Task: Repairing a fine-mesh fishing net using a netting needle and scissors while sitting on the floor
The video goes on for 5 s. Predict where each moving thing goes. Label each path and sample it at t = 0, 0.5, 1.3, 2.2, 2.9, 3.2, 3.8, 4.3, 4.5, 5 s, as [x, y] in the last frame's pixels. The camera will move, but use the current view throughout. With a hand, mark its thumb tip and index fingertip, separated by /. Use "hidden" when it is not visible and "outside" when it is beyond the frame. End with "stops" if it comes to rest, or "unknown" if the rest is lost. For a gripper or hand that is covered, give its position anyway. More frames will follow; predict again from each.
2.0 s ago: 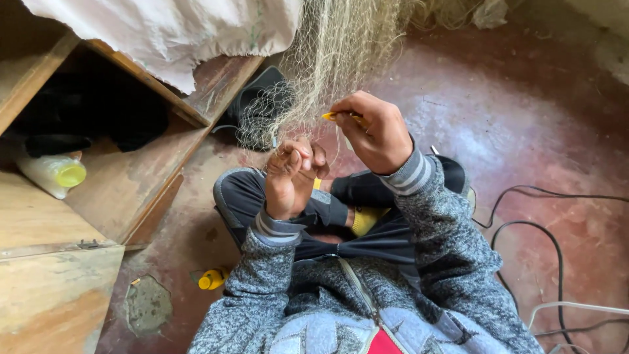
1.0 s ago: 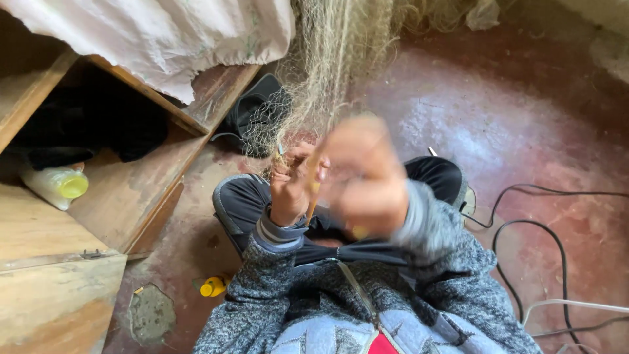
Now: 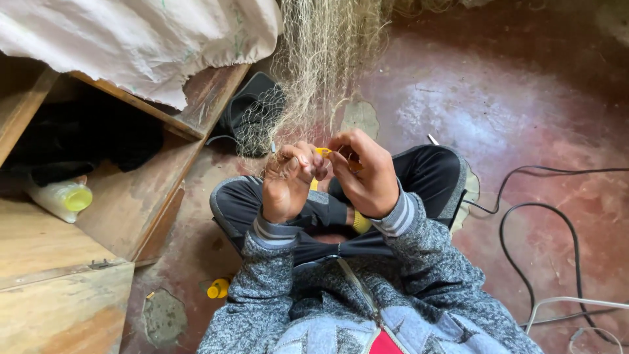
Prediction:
yellow netting needle: [336, 156] [349, 160] [325, 149] [384, 175] [325, 171] [342, 156] [319, 172] [342, 143] [343, 142] [326, 142]
fine-mesh fishing net: [319, 57] [325, 61] [323, 64] [313, 66] [305, 69] [303, 70] [299, 71] [295, 68] [291, 68] [283, 67]
left hand: [298, 160]/[306, 167] [300, 169]/[307, 173] [298, 168]/[305, 175] [288, 160]/[288, 160] [288, 165]/[290, 163] [282, 168]/[287, 168] [279, 170]/[281, 169] [263, 152]/[267, 138] [272, 147]/[281, 134] [264, 142]/[270, 138]
right hand: [330, 152]/[328, 147] [343, 152]/[341, 150] [334, 147]/[328, 134] [388, 176]/[376, 178] [297, 163]/[288, 162] [306, 155]/[304, 150] [284, 172]/[283, 169] [309, 133]/[310, 136] [312, 125]/[310, 124] [294, 120]/[299, 123]

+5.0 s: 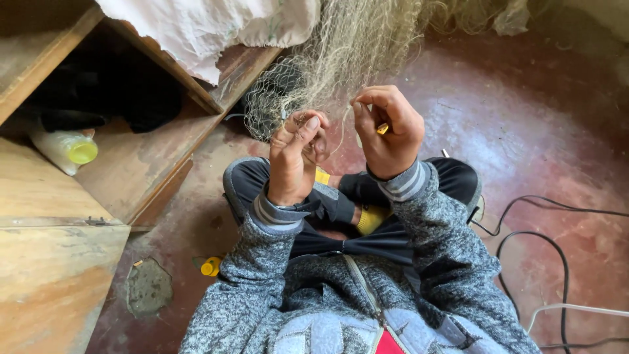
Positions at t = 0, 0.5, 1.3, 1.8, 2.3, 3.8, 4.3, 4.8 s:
yellow netting needle: [383, 128] [379, 118] [382, 123] [395, 162] [437, 185] [410, 209] [421, 186] [449, 180]
fine-mesh fishing net: [352, 47] [354, 40] [360, 39] [364, 40] [362, 44] [366, 10] outside outside
left hand: [314, 119]/[321, 117] [316, 107]/[324, 106] [322, 106]/[331, 111] [324, 111]/[332, 117] [327, 115]/[332, 121] [331, 108]/[337, 113] [336, 69]/[340, 65] [305, 139]/[304, 140]
right hand: [356, 101]/[360, 104] [357, 88]/[357, 93] [359, 99]/[359, 96] [370, 151]/[357, 148] [403, 168]/[392, 168] [384, 198]/[371, 195] [399, 173]/[388, 168] [435, 167]/[414, 161]

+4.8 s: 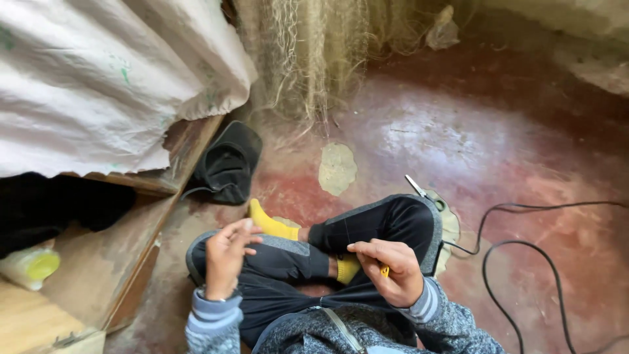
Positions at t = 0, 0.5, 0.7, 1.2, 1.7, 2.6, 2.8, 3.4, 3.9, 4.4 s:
yellow netting needle: [385, 270] [346, 260] [334, 259] [317, 267] [308, 276] [265, 196] [260, 184] [243, 201] [289, 217] [257, 203]
fine-mesh fishing net: [313, 54] [342, 56] [329, 59] [319, 70] [330, 70] [304, 87] [296, 82] [277, 92] stops
left hand: [249, 225]/[252, 221] [326, 167]/[329, 159] [315, 171]/[313, 159] [295, 176]/[296, 176] [288, 171]/[294, 175] [250, 196]/[256, 197] [243, 202]/[251, 200] [241, 208]/[248, 211] [244, 202]/[252, 205] [245, 210]/[251, 210]
right hand: [367, 259]/[349, 249] [340, 247]/[331, 236] [333, 244]/[320, 234] [317, 251]/[303, 237] [313, 259]/[299, 242] [269, 163]/[261, 158] [268, 152]/[262, 145] [254, 189]/[265, 169] [295, 228]/[281, 215] [263, 198]/[255, 196]

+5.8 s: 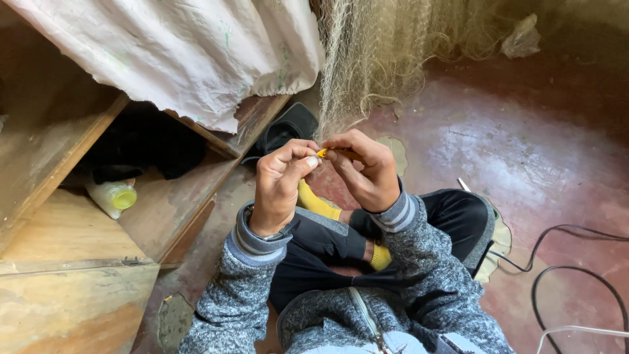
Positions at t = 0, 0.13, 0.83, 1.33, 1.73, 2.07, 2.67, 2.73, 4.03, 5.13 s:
yellow netting needle: [332, 152] [333, 154] [342, 170] [415, 218] [368, 240] [342, 140] [331, 117] [332, 117] [344, 126] [393, 204]
fine-mesh fishing net: [371, 53] [372, 53] [383, 48] [375, 56] [372, 61] [374, 60] [362, 44] [363, 44] [376, 34] [385, 45]
left hand: [315, 159]/[318, 162] [315, 159]/[318, 163] [316, 162]/[318, 165] [313, 159]/[319, 164] [309, 163]/[315, 168] [311, 159]/[315, 164] [277, 139]/[284, 129] [276, 141]/[280, 130] [315, 139]/[318, 140] [326, 140]/[328, 141]
right hand: [332, 148]/[324, 145] [328, 153]/[329, 135] [340, 172]/[330, 166] [395, 215]/[398, 195] [347, 230]/[338, 227] [327, 150]/[318, 136] [315, 126]/[313, 128] [316, 127]/[314, 128] [325, 129]/[326, 131] [373, 202]/[363, 200]

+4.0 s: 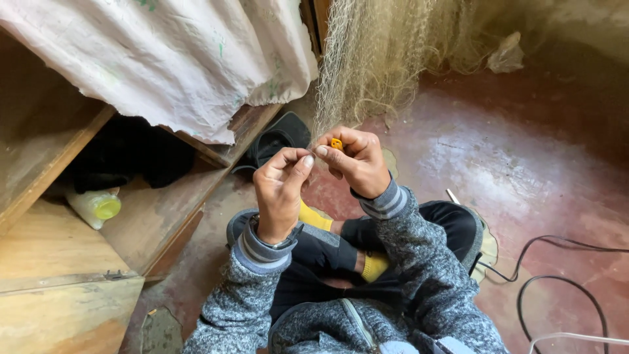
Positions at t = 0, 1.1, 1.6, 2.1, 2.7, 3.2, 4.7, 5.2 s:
yellow netting needle: [337, 146] [386, 225] [349, 144] [364, 125] [368, 139] [419, 135] [405, 115] [390, 113]
fine-mesh fishing net: [370, 57] [379, 67] [375, 62] [368, 60] [370, 59] [368, 64] [368, 65] [360, 65]
left hand: [308, 157]/[311, 158] [319, 158]/[321, 158] [318, 156]/[319, 155] [317, 141]/[318, 142] [314, 135]/[318, 141] [313, 144]/[317, 148] [309, 149]/[313, 154] [303, 147]/[309, 153]
right hand: [319, 148]/[320, 150] [366, 222]/[356, 220] [332, 148]/[324, 132] [347, 126]/[344, 127] [348, 141]/[344, 125] [399, 126]/[395, 126] [391, 107]/[386, 104] [380, 105]/[376, 102]

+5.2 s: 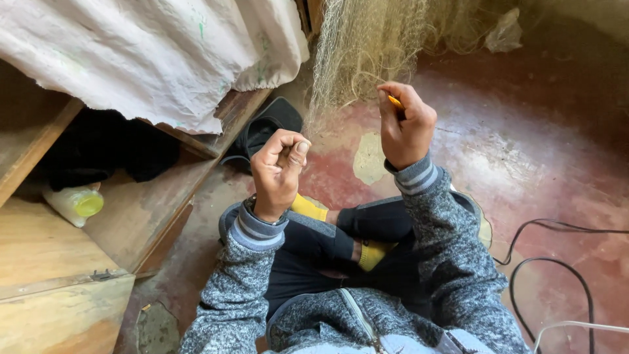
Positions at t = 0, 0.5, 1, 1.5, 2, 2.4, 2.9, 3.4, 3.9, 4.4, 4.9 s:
yellow netting needle: [395, 102] [381, 201] [375, 267] [374, 281] [381, 283] [389, 285] [422, 267] [440, 224] [389, 105] [331, 177] [318, 188]
fine-mesh fishing net: [364, 49] [369, 55] [373, 72] [382, 77] [389, 80] [397, 84] [387, 82] [380, 85] [354, 81] [340, 81] [344, 81]
left hand: [302, 141]/[308, 148] [302, 144]/[308, 150] [334, 166]/[339, 172] [345, 177]/[349, 183] [347, 171]/[357, 180] [373, 167]/[376, 174] [354, 166]/[361, 172] [335, 167]/[343, 174] [301, 175]/[309, 182] [286, 167]/[296, 175] [289, 169]/[298, 174]
right hand: [384, 93]/[381, 90] [378, 199]/[367, 189] [366, 257]/[355, 250] [367, 268]/[356, 262] [373, 270]/[362, 263] [380, 270]/[369, 264] [405, 252]/[397, 246] [430, 206]/[424, 203] [398, 95]/[386, 92] [304, 175]/[299, 164] [304, 175]/[301, 178]

